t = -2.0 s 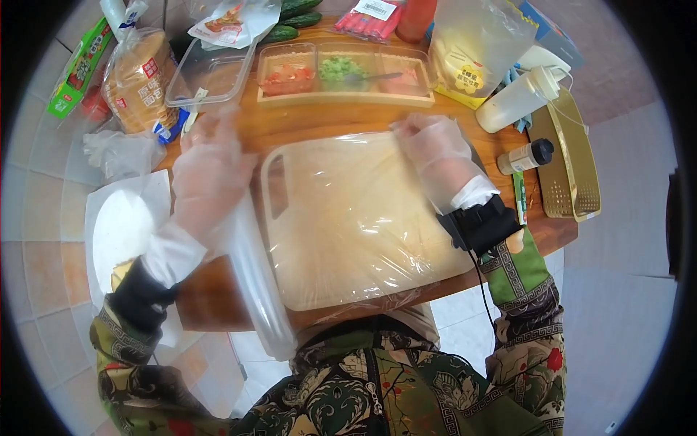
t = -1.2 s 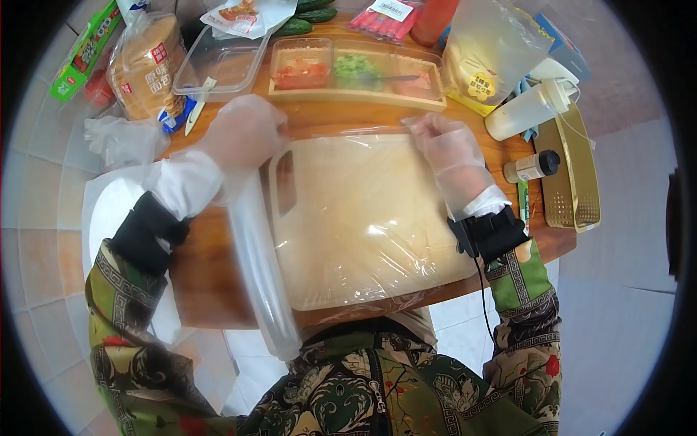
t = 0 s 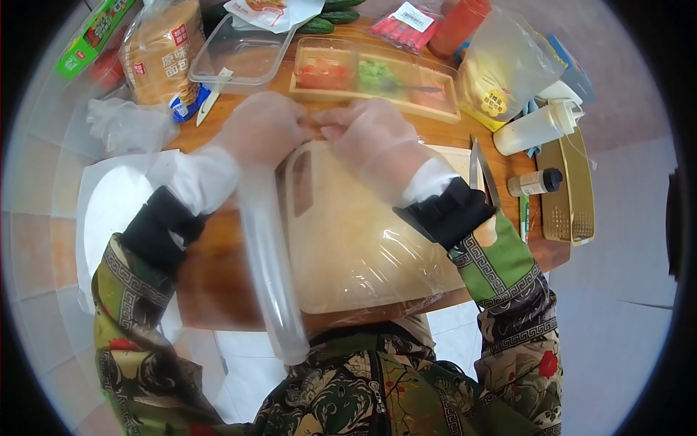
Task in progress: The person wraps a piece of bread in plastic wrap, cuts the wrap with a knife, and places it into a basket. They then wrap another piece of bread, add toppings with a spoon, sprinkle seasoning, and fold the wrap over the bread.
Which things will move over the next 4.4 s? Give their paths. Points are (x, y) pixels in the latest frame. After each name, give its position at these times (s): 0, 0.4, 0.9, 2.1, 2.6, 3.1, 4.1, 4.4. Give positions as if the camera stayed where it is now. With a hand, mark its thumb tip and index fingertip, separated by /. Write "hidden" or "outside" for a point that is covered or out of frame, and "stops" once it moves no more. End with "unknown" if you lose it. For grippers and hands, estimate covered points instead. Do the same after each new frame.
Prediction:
left hand: (308, 131)/(299, 128) (305, 130)/(295, 127) (303, 130)/(292, 129) (296, 106)/(312, 81) (278, 185)/(251, 126) (280, 183)/(254, 128) (292, 236)/(307, 218) (298, 249)/(310, 241)
right hand: (330, 127)/(325, 121) (326, 129)/(329, 131) (328, 128)/(334, 134) (438, 117)/(435, 121) (427, 149)/(430, 157) (435, 158)/(437, 147) (484, 170)/(483, 175) (439, 270)/(456, 269)

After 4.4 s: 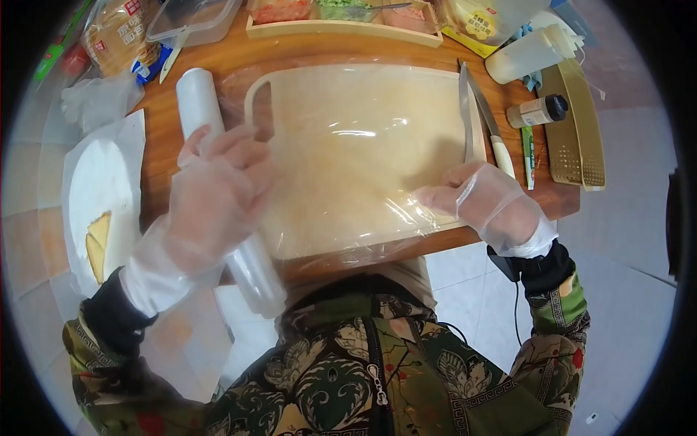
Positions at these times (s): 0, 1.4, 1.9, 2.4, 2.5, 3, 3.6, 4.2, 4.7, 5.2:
roll of clear plastic wrap: (225, 196) (219, 196) (232, 193) (238, 192) (238, 192) (238, 190) (234, 191) (238, 190) (226, 197) (228, 193)
kitchen knife with cream handle: (491, 128) (497, 131) (459, 178) (328, 224) (321, 226) (318, 225) (293, 205) (290, 213) (294, 193) (295, 200)
left hand: (259, 186)/(271, 175) (215, 152)/(163, 101) (234, 143)/(183, 97) (242, 142)/(190, 92) (243, 141)/(190, 91) (243, 143)/(192, 90) (245, 149)/(199, 85) (239, 142)/(201, 85) (222, 143)/(182, 82) (244, 121)/(270, 108)
right hand: (430, 202)/(453, 205) (501, 147)/(507, 137) (477, 200)/(470, 157) (354, 257)/(352, 193) (345, 257)/(346, 193) (339, 252)/(339, 193) (320, 256)/(328, 174) (325, 276)/(316, 195) (326, 267)/(323, 185) (317, 256)/(327, 176)

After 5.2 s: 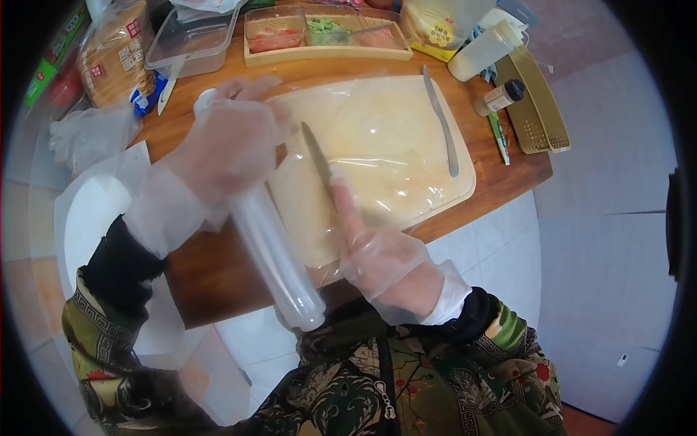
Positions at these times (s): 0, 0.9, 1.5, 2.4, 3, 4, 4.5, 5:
roll of clear plastic wrap: (253, 213) (256, 212) (257, 213) (256, 210) (257, 210) (249, 201) (255, 189) (249, 197)
kitchen knife with cream handle: (335, 198) (339, 214) (362, 258) (354, 222) (335, 191) (489, 119) (480, 70) (480, 70)
left hand: (262, 141)/(284, 128) (282, 138)/(291, 117) (275, 133)/(287, 123) (275, 132)/(284, 121) (274, 137)/(288, 118) (270, 124)/(290, 94) (273, 90)/(286, 44) (301, 86)/(280, 79)
right hand: (351, 255)/(352, 178) (357, 272)/(360, 198) (391, 315)/(384, 253) (380, 265)/(369, 199) (372, 276)/(351, 198) (478, 138)/(477, 107) (446, 105)/(439, 92) (381, 72)/(382, 79)

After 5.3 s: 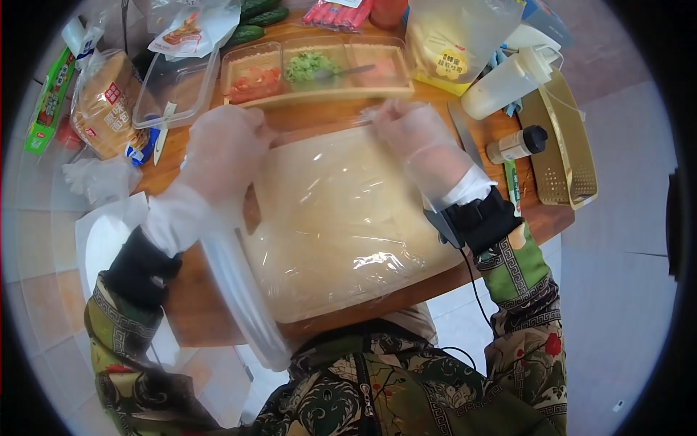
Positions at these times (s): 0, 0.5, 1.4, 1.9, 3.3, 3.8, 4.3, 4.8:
roll of clear plastic wrap: (223, 262) (225, 263) (238, 280) (237, 277) (233, 263) (222, 256) (221, 258) (221, 268)
kitchen knife with cream handle: (472, 150) (472, 150) (472, 150) (472, 150) (471, 179) (473, 178) (475, 181) (425, 286)
left hand: (271, 133)/(256, 134) (275, 120)/(258, 120) (323, 189)/(333, 175) (397, 207)/(385, 205) (220, 174)/(175, 147) (212, 162)/(171, 127) (200, 176)/(184, 134) (255, 198)/(278, 179)
right hand: (368, 116)/(378, 124) (373, 99)/(377, 103) (418, 262)/(434, 259) (415, 255)/(428, 259) (477, 189)/(479, 177) (480, 187)/(481, 176) (477, 196)/(488, 163) (460, 289)/(464, 228)

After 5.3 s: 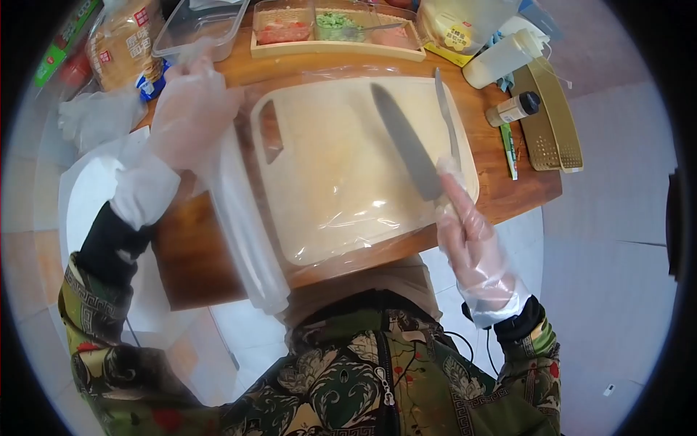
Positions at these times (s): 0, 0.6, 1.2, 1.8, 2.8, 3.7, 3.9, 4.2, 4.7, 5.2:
kitchen knife with cream handle: (436, 195) (448, 150) (442, 134) (470, 193) (489, 243) (382, 256) (370, 265) (362, 264) (339, 260) (330, 246)
left hand: (230, 95)/(225, 50) (232, 92)/(192, 59) (229, 85)/(197, 63) (280, 121)/(316, 104) (274, 93)/(294, 85) (263, 149)/(250, 146) (254, 181)/(248, 173) (262, 187)/(258, 179) (261, 187)/(269, 178) (255, 187)/(268, 186)
right hand: (442, 228)/(439, 178) (451, 165)/(445, 128) (448, 148)/(443, 118) (479, 215)/(479, 174) (506, 260)/(496, 242) (406, 293)/(391, 252) (391, 302)/(374, 248) (382, 298)/(373, 239) (358, 299)/(356, 236) (349, 294)/(352, 230)

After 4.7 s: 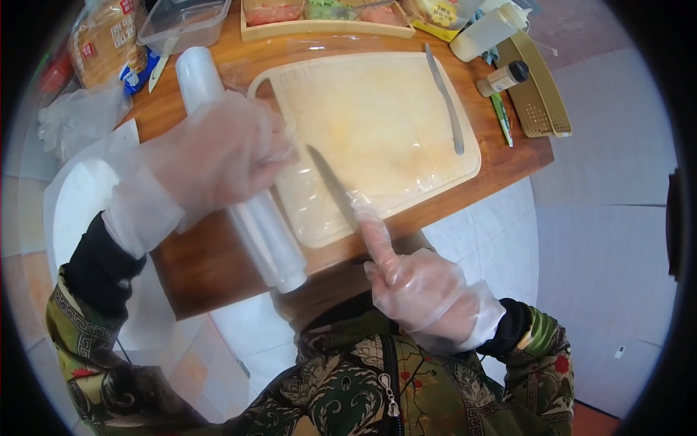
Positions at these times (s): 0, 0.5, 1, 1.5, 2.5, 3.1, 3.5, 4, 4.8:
roll of clear plastic wrap: (236, 174) (236, 174) (236, 174) (236, 174) (236, 174) (236, 174) (236, 174) (224, 167) (215, 164)
kitchen knife with cream handle: (363, 231) (350, 218) (351, 224) (352, 220) (344, 207) (443, 187) (486, 110) (493, 116) (493, 116)
left hand: (264, 165)/(272, 155) (258, 166)/(271, 165) (255, 167)/(270, 170) (276, 204)/(295, 191) (292, 212)/(309, 207) (287, 214)/(299, 207) (283, 221)/(293, 213) (222, 137)/(195, 64) (234, 148)/(172, 106)
right hand: (382, 276)/(374, 206) (371, 272)/(369, 201) (372, 274)/(365, 206) (371, 272)/(371, 204) (380, 271)/(360, 209) (445, 240)/(456, 174) (490, 131)/(488, 103) (456, 164)/(452, 160) (442, 185)/(439, 183)

